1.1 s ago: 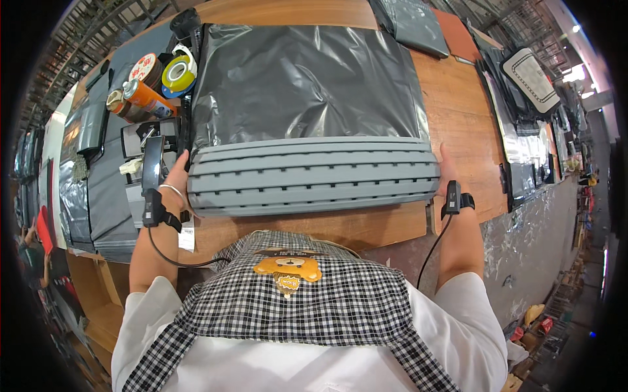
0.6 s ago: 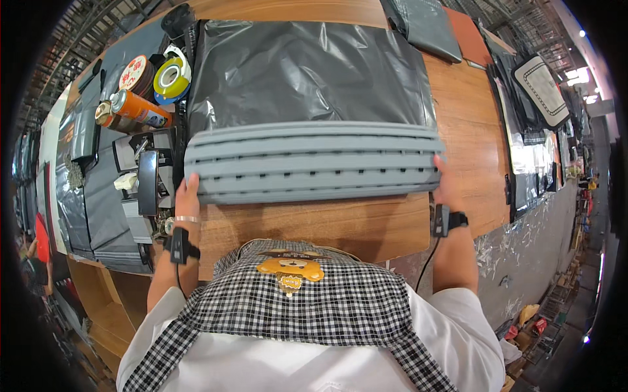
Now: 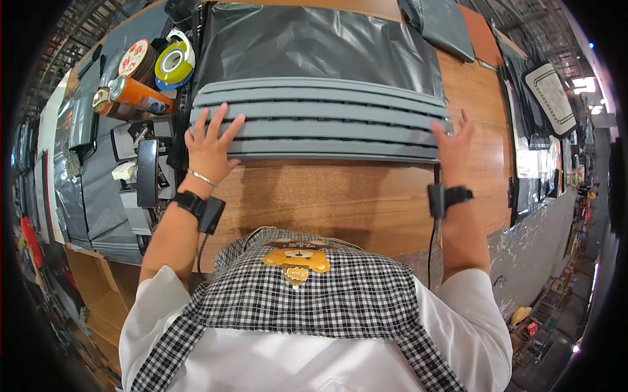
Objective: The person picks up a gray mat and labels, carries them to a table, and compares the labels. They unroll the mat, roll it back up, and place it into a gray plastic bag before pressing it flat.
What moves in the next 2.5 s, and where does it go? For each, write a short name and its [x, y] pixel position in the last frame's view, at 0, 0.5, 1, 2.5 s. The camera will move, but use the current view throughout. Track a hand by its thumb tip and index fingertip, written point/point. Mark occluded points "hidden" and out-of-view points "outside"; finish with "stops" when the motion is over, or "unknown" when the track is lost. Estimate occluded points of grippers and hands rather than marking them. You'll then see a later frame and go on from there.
gray ribbed mat: [320, 120] [320, 102] [330, 71] [326, 197]
dark gray plastic bag: [319, 46] [320, 36] [327, 21] [325, 228]
left hand: [232, 161]/[241, 116] [234, 136]/[206, 97] [228, 86]/[208, 50] [219, 208]/[205, 215]
right hand: [429, 125]/[452, 115] [410, 133]/[421, 92] [421, 107]/[450, 99] [440, 203]/[442, 201]

